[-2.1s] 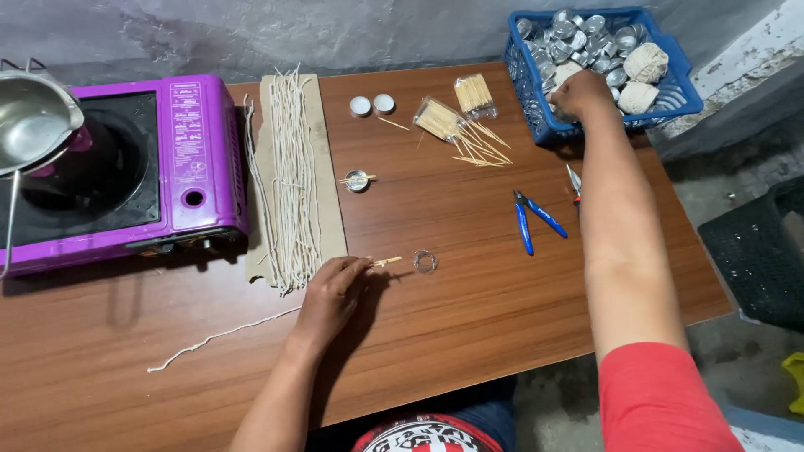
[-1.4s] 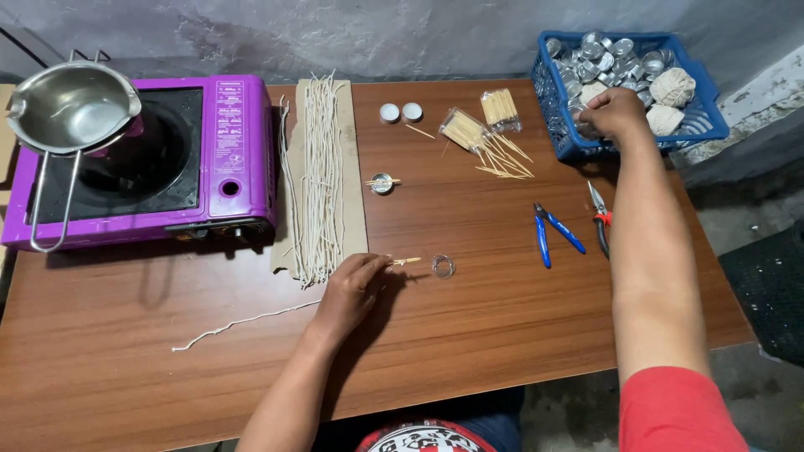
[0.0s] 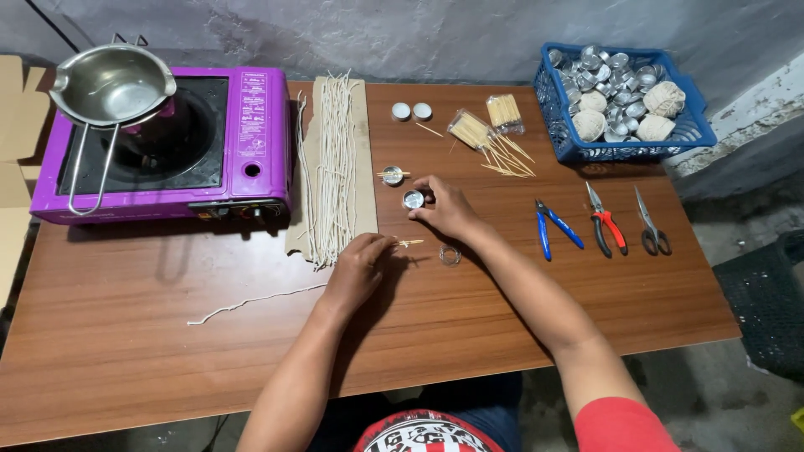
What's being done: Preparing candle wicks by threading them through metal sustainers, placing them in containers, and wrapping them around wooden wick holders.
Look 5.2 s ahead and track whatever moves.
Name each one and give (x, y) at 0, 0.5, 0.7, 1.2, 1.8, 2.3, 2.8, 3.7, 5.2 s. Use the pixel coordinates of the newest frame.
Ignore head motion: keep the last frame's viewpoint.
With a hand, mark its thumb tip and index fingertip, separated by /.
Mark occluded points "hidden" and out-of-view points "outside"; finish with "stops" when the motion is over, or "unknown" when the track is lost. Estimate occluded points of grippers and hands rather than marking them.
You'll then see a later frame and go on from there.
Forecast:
aluminium tealight cup: (413, 200) (397, 198) stops
toothpick holder with wick: (408, 242) (407, 243) (407, 243) (407, 242) (405, 241) (408, 220) (396, 196) stops
left hand: (395, 249)/(399, 242) (396, 250)/(399, 242) (395, 250)/(399, 243) (396, 250)/(398, 242) (389, 246)/(393, 239) (391, 252)/(384, 249) (394, 277)/(391, 276) (394, 276)/(390, 275) (374, 267)/(376, 260)
right hand: (413, 217)/(417, 185) (398, 215)/(406, 185) (396, 214)/(406, 185) (396, 215)/(404, 185) (419, 242)/(417, 237) (425, 220)/(424, 218) (411, 197)/(408, 194) (410, 198)/(408, 192) (457, 238)/(452, 233)

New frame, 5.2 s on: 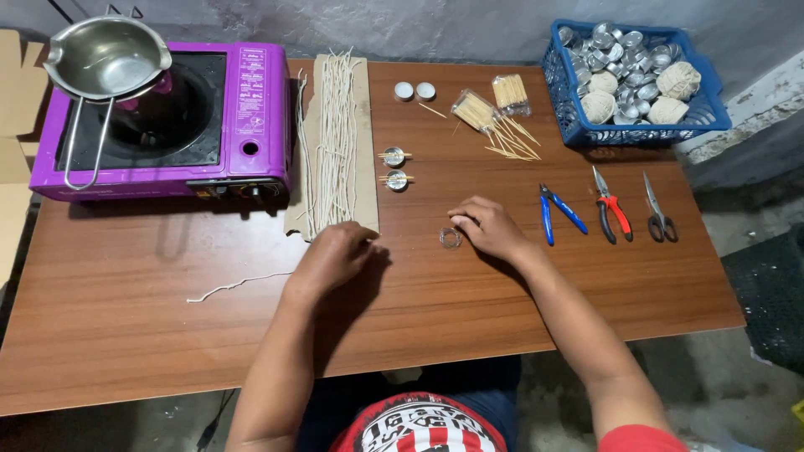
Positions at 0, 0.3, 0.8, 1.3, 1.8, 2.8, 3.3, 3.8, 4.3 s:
long white wick string: (258, 279) (248, 278) (254, 278) (276, 267) (284, 279) (294, 265) (296, 266) (296, 267) (293, 274)
black-handled scissors: (657, 213) (657, 213) (657, 213) (654, 206) (651, 210) (643, 200) (429, 281) (417, 283) (406, 283)
left hand: (371, 247)/(372, 241) (330, 260)/(332, 257) (330, 259)/(324, 260) (357, 249)/(359, 246) (374, 246)/(373, 244) (372, 244)/(368, 241) (377, 247)/(374, 244) (377, 246)/(373, 245) (371, 243)/(368, 242)
right hand: (455, 220)/(451, 215) (460, 233)/(455, 227) (513, 216)/(506, 212) (655, 216)/(656, 213) (660, 224)/(673, 206) (618, 222)/(633, 205) (439, 301)/(432, 289) (420, 304)/(416, 289) (410, 305)/(407, 287)

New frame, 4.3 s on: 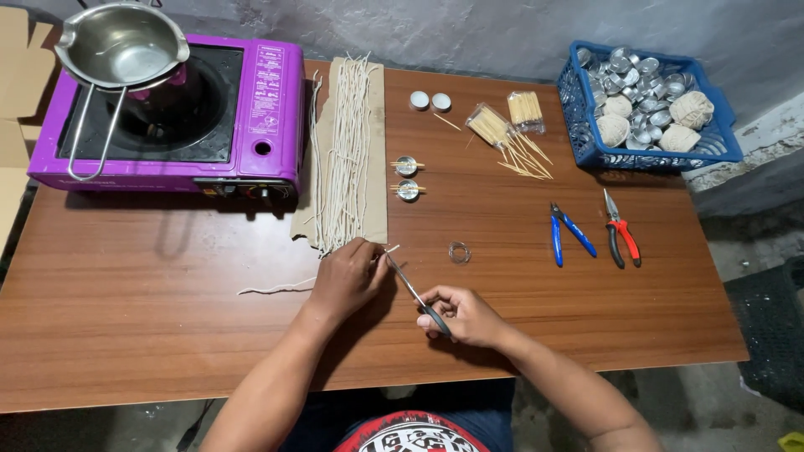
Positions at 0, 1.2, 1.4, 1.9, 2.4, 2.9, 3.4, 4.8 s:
long white wick string: (301, 284) (307, 290) (307, 290) (309, 290) (307, 289) (309, 292) (305, 293) (277, 267)
black-handled scissors: (420, 301) (418, 297) (418, 297) (417, 295) (416, 297) (419, 294) (418, 296) (648, 226)
left hand: (384, 257)/(380, 255) (392, 266)/(389, 264) (391, 266)/(389, 265) (394, 270)/(391, 268) (393, 273)/(391, 270) (395, 275)/(392, 274) (392, 274)/(390, 273) (397, 266)/(388, 265)
right hand: (420, 323)/(417, 303) (409, 317)/(408, 295) (409, 317)/(408, 295) (408, 314)/(406, 296) (408, 317)/(406, 296) (410, 314)/(405, 297) (410, 318)/(408, 299) (644, 244)/(653, 243)

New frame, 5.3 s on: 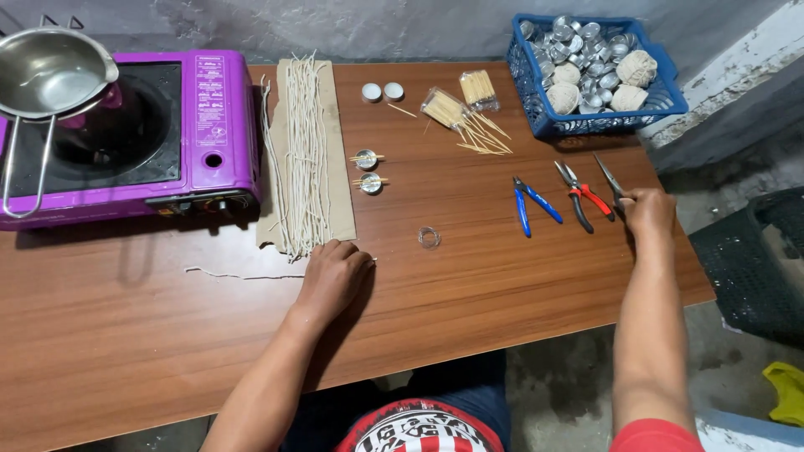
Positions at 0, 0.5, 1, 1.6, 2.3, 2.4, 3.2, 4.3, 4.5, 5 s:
right hand: (622, 198)/(622, 195) (618, 199)/(609, 194) (486, 143)/(486, 135) (467, 133)/(468, 130) (469, 134)/(469, 129) (468, 132)/(468, 127) (481, 137)/(479, 135) (463, 134)/(462, 131) (467, 135)/(467, 134) (476, 138)/(475, 135)

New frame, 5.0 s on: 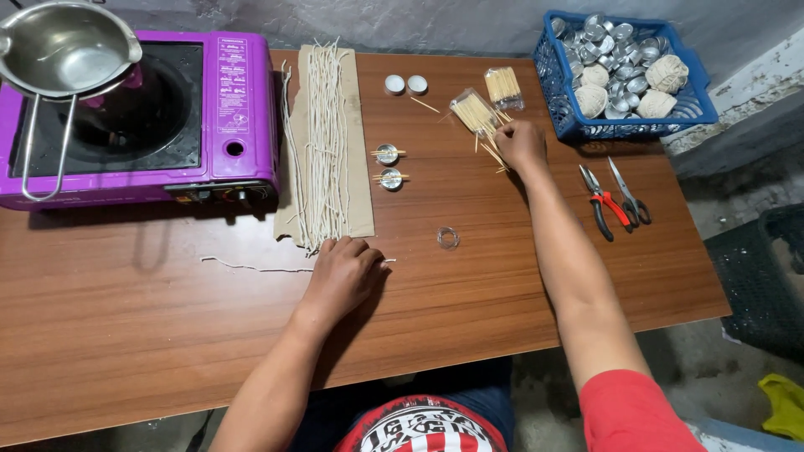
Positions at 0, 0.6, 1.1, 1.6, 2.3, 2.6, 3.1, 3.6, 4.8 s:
pair of wooden toothpicks: hidden (509, 148) (478, 167) (418, 233) (419, 243) (419, 245) (418, 243) (417, 244) (416, 251)
left hand: (381, 264)/(377, 259) (380, 262)/(378, 256) (392, 255)/(392, 245) (412, 238)/(412, 231) (416, 246)/(412, 237) (415, 244)/(410, 238) (410, 238)/(405, 236) (413, 242)/(406, 234) (404, 256)/(408, 250)
right hand: (497, 136)/(496, 133) (510, 152)/(507, 144) (481, 184)/(482, 175) (427, 243)/(426, 233) (425, 255)/(425, 244) (424, 256)/(423, 246) (425, 248)/(422, 245) (429, 253)/(425, 247) (422, 252)/(420, 251)

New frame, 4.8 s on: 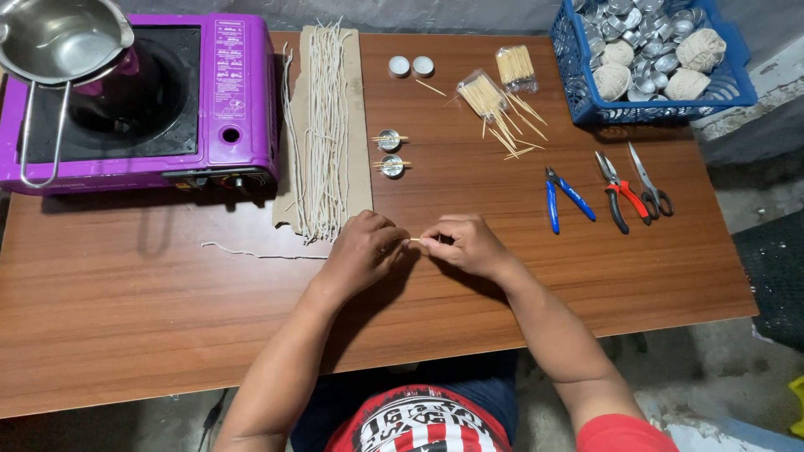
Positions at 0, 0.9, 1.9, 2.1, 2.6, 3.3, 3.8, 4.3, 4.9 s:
pair of wooden toothpicks: (415, 240) (416, 240) (415, 238) (416, 241) (414, 243) (416, 242) (402, 229) (402, 222) (410, 228)
left hand: (403, 244)/(407, 238) (407, 244)/(406, 240) (407, 247)/(404, 241) (408, 249)/(405, 242) (407, 250)/(403, 245) (409, 248)/(405, 244) (396, 232)/(394, 231) (398, 228)/(397, 228) (406, 233)/(404, 230)
right hand: (420, 241)/(419, 240) (423, 241)/(423, 241) (425, 238)/(423, 235) (428, 240)/(426, 239) (422, 242)/(424, 243) (425, 240)/(424, 240) (431, 222)/(438, 209) (422, 234)/(423, 230) (412, 240)/(411, 235)

